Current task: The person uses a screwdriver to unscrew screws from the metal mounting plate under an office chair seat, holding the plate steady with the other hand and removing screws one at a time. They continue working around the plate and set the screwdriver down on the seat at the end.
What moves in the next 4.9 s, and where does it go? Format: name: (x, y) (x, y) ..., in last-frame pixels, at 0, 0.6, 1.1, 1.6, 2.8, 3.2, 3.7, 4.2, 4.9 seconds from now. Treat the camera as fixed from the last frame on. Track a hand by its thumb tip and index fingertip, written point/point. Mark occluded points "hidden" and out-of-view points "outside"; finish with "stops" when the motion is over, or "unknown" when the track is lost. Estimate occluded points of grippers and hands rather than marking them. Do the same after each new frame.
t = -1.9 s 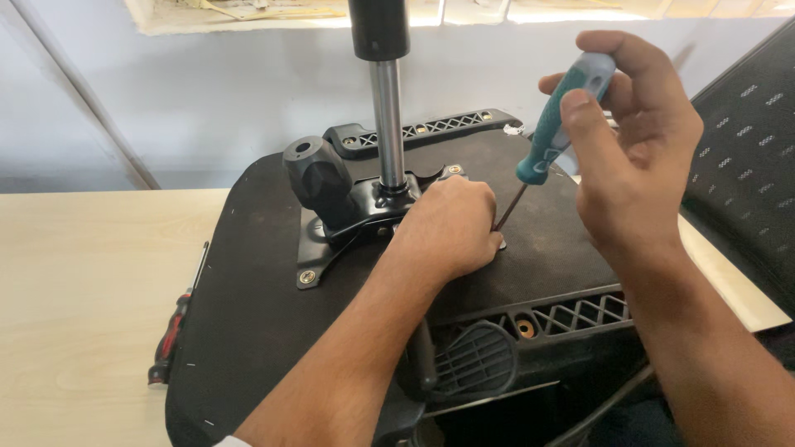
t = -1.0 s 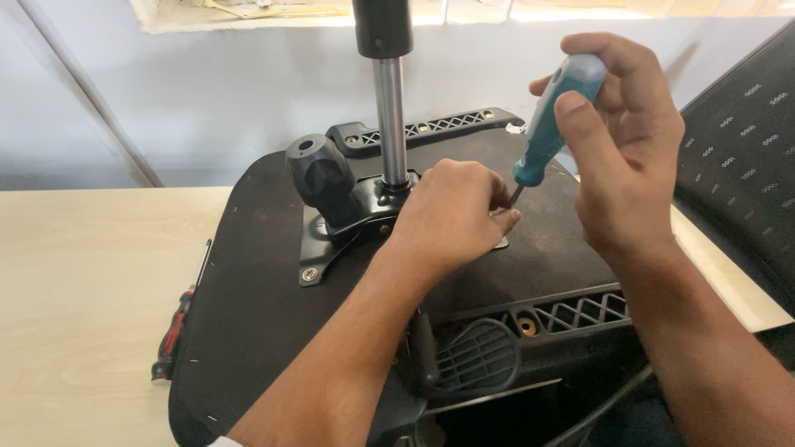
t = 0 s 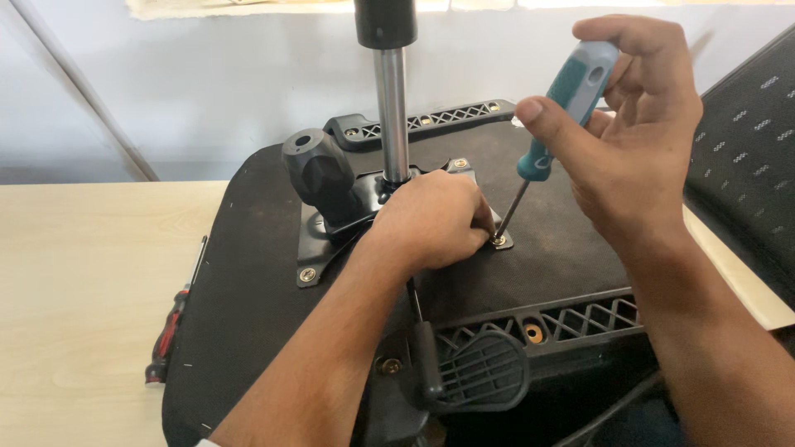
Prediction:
left hand: (469, 236)/(486, 231) (459, 237)/(489, 235) stops
right hand: (530, 95)/(577, 43) (540, 89)/(567, 33) (560, 99)/(573, 33) (548, 83)/(567, 27) (577, 87)/(604, 30) (570, 82)/(588, 39) (561, 90)/(573, 28) (573, 85)/(587, 21) (575, 86)/(585, 30)

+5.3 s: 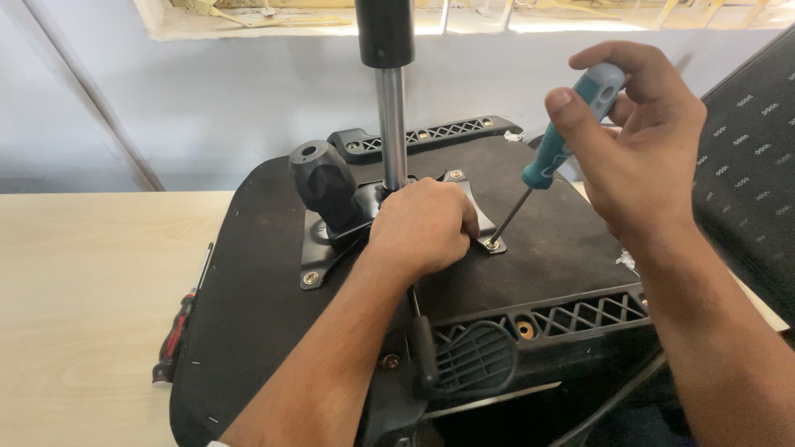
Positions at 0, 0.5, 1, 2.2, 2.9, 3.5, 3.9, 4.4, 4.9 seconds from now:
teal and grey screwdriver: (551, 153) (548, 152) (572, 155) (540, 147) (510, 147) (527, 147) (535, 150) (536, 155) (535, 148)
right hand: (557, 96)/(574, 66) (575, 112)/(588, 58) (588, 118)/(653, 66) (547, 103)/(576, 73) (516, 105)/(521, 51) (535, 109)/(551, 55) (540, 97)/(557, 54) (560, 110)/(556, 64) (556, 100)/(566, 52)

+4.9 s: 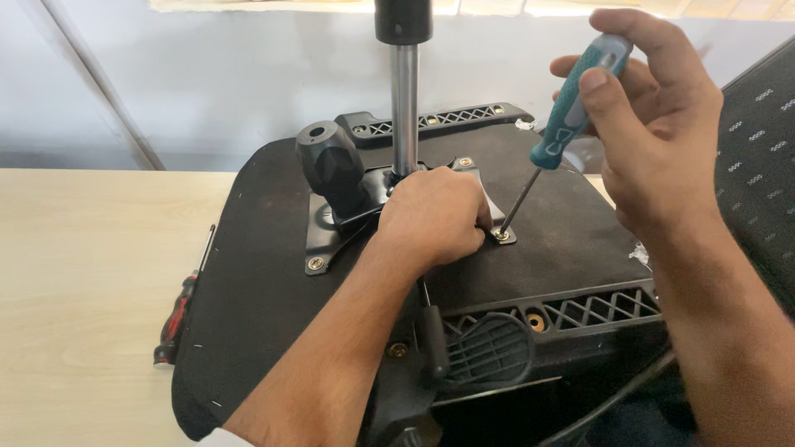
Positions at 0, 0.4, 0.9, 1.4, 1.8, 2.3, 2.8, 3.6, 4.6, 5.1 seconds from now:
teal and grey screwdriver: (559, 133) (567, 136) (563, 139) (554, 141) (570, 141) (583, 145) (592, 130) (330, 197) (168, 316) (180, 324)
left hand: (464, 233)/(485, 227) (465, 234)/(489, 226) (468, 237)/(493, 233) (469, 239)/(498, 234) (472, 238)/(495, 234) (469, 236)/(496, 235) (499, 226)/(499, 211) (178, 99)/(216, 110) (197, 226)/(187, 231) (207, 233)/(198, 228)
right hand: (586, 81)/(600, 29) (578, 90)/(610, 42) (582, 86)/(597, 47) (580, 90)/(598, 34) (588, 79)/(619, 46) (597, 84)/(640, 45) (636, 58)/(661, 25) (391, 252)/(392, 209) (457, 203)/(450, 196) (462, 213)/(457, 205)

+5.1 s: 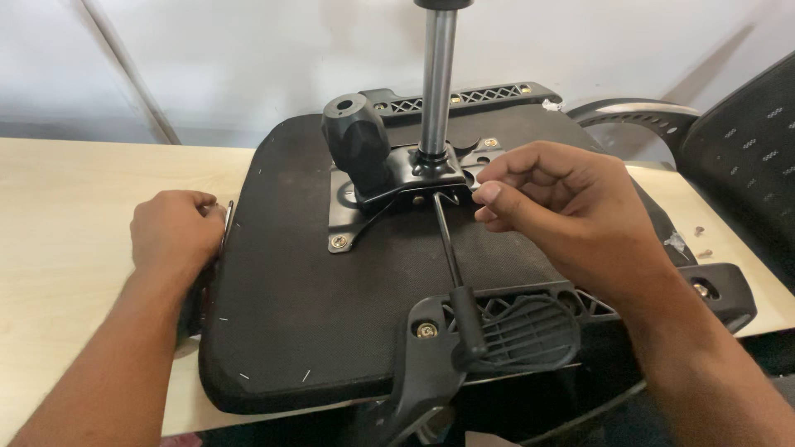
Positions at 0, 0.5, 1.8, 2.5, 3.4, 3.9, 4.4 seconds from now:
teal and grey screwdriver: (193, 298) (191, 295) (630, 75) (578, 64) (551, 55) (551, 56) (537, 56)
left hand: (220, 208)/(211, 203) (202, 228)/(200, 220) (410, 107)/(417, 117) (483, 159)/(483, 146) (468, 176)/(470, 168) (503, 197)/(495, 196) (430, 149)/(422, 173)
right hand: (491, 195)/(485, 187) (498, 195)/(489, 185) (715, 37)/(648, 66) (599, 22)/(615, 28) (559, 15)/outside (541, 17)/outside (530, 13)/outside

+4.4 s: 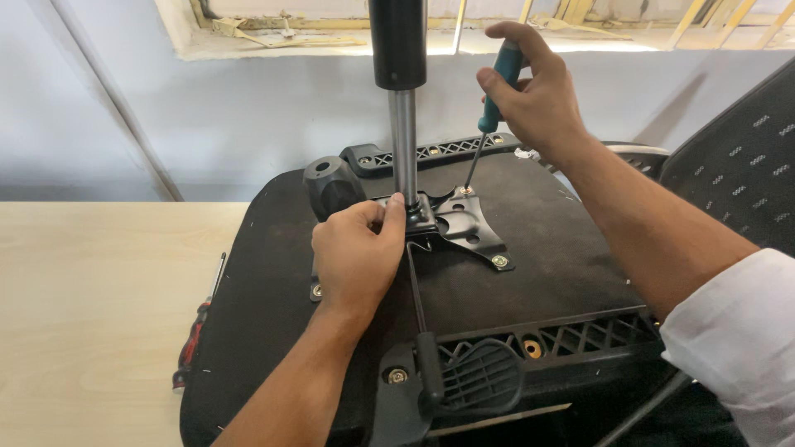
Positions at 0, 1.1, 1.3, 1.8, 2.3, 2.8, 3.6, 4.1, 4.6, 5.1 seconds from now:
teal and grey screwdriver: (493, 108) (473, 112) (473, 109) (470, 111) (477, 111) (478, 106) (472, 115) (467, 108) (480, 109) (487, 109)
left hand: (398, 198)/(395, 219) (399, 214)/(386, 191) (397, 213)/(383, 190) (399, 212)/(386, 191) (397, 212)/(384, 192) (397, 210)/(384, 191) (397, 198)/(386, 171) (399, 205)/(388, 184) stops
right hand: (481, 73)/(491, 30) (459, 71)/(469, 32) (463, 70)/(470, 32) (445, 75)/(463, 40) (464, 74)/(476, 37) (465, 70)/(488, 30) (458, 90)/(479, 45) (457, 95)/(467, 70) (476, 78)/(495, 61) (472, 73)/(499, 60)

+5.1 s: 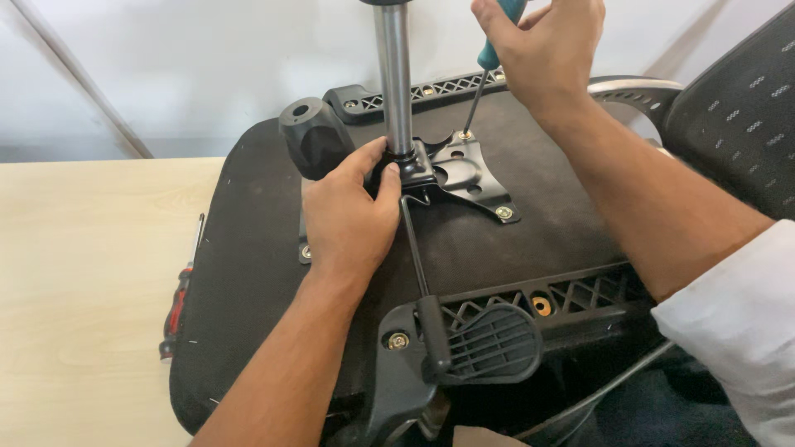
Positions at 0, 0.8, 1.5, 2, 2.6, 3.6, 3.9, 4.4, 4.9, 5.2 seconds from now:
right hand: outside (480, 1)/outside outside/(482, 7) outside (490, 3)/outside outside (490, 2)/outside (499, 7)/outside (500, 10)/outside (487, 2)/outside

